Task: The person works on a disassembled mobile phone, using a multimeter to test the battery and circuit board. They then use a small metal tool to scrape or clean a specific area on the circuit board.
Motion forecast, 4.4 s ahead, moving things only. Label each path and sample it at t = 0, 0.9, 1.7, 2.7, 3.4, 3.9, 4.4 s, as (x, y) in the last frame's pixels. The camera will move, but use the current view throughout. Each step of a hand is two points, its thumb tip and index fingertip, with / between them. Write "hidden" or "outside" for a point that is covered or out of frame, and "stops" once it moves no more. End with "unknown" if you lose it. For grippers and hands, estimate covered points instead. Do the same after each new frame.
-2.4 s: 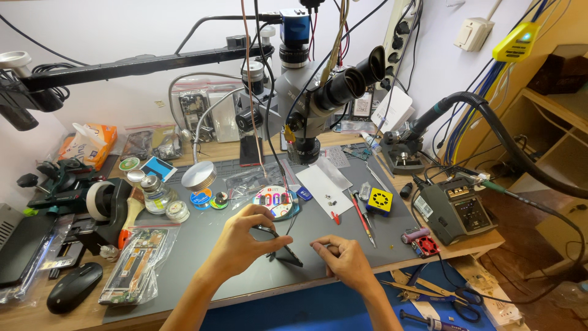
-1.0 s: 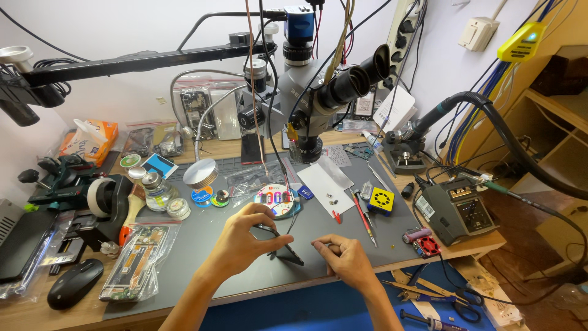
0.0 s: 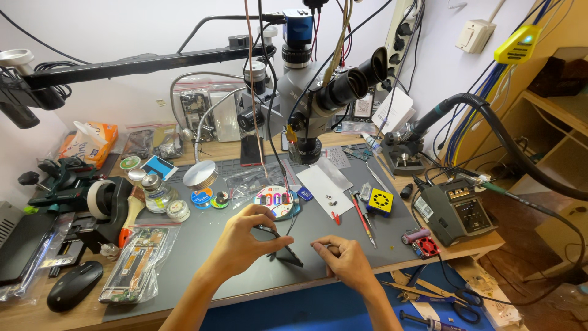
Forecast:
left hand: (290, 240)/(277, 237) (290, 241)/(277, 237) (290, 240)/(277, 237) (292, 247)/(277, 240) (298, 248)/(282, 242) stops
right hand: (315, 246)/(310, 249) (315, 246)/(311, 248) (315, 246)/(311, 248) (284, 211)/(278, 217) (285, 212)/(280, 227) stops

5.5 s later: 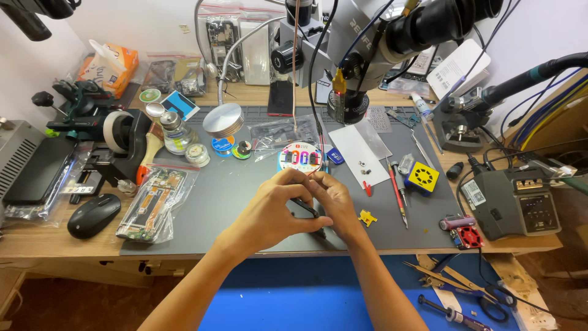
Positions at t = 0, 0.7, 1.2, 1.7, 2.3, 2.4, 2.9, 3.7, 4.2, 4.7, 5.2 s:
left hand: (323, 223)/(308, 210) (324, 223)/(310, 210) (325, 223)/(311, 209) (329, 195)/(312, 187) (334, 202)/(317, 194) (334, 203)/(318, 195) (336, 207)/(318, 199) stops
right hand: (308, 179)/(302, 178) (309, 178)/(300, 177) (310, 177)/(300, 176) (324, 174)/(305, 173) (324, 174)/(303, 185) (324, 175)/(301, 184) (325, 175)/(302, 188) stops

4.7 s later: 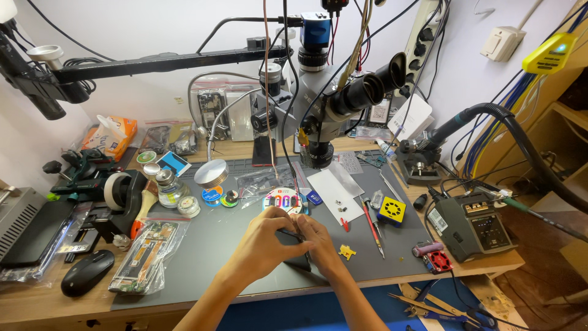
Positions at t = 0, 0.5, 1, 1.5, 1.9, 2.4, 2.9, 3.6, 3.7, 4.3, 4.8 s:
disassembled mobile phone: (296, 250) (296, 250) (289, 251) (259, 261) (247, 271) (242, 274) (243, 272) (239, 269) (238, 267) (248, 250) (250, 253)
black test lead with clip: hidden hidden (292, 237) (287, 239) (287, 239) (291, 238) (295, 242) (331, 251) stops
red test lead probe: (297, 217) (297, 217) (294, 202) (368, 215) (363, 211) stops
left hand: (312, 242)/(297, 239) (311, 243)/(297, 239) (307, 253)/(297, 219) (261, 278)/(248, 219) (242, 297)/(230, 230) (227, 299)/(218, 240) (225, 290)/(216, 242) (221, 287)/(204, 234) (219, 278)/(197, 229) (256, 249)/(248, 235) (258, 252)/(250, 239)
right hand: (300, 215)/(284, 227) (300, 215)/(287, 228) (297, 197)/(289, 204) (355, 225)/(368, 208) (270, 265)/(267, 232) (289, 237)/(287, 235) (293, 245)/(292, 241) (261, 254)/(258, 255) (262, 254)/(259, 258) (271, 254)/(267, 259) (271, 259)/(269, 256)

